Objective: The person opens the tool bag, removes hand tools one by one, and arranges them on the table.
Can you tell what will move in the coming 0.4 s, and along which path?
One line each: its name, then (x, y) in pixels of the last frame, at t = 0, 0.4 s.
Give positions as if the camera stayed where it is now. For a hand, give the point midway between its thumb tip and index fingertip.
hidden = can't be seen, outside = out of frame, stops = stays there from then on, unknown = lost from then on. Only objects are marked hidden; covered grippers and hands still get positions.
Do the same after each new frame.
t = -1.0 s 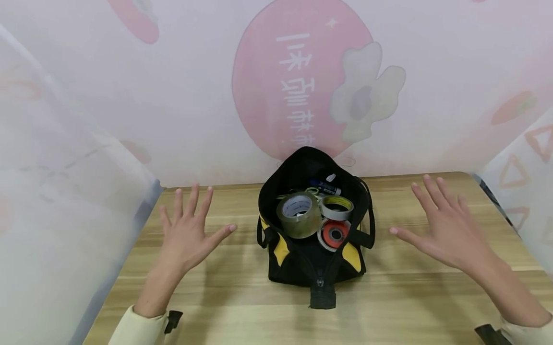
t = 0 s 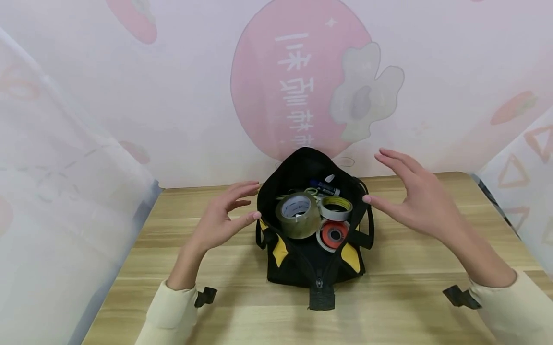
right hand: (358, 178) (335, 177)

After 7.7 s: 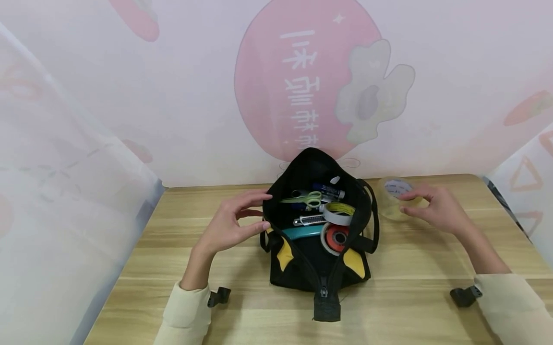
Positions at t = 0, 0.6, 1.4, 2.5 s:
right hand: (388, 204) (389, 213) (385, 205) (363, 181)

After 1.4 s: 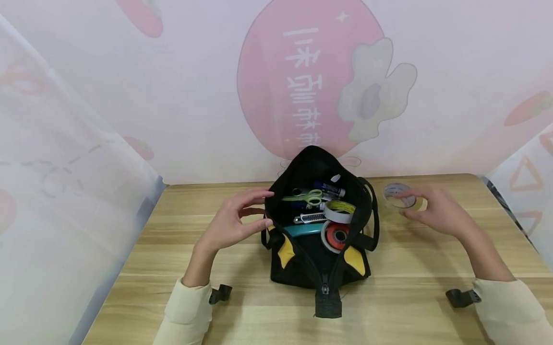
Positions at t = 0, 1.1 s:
right hand: (386, 204) (364, 179)

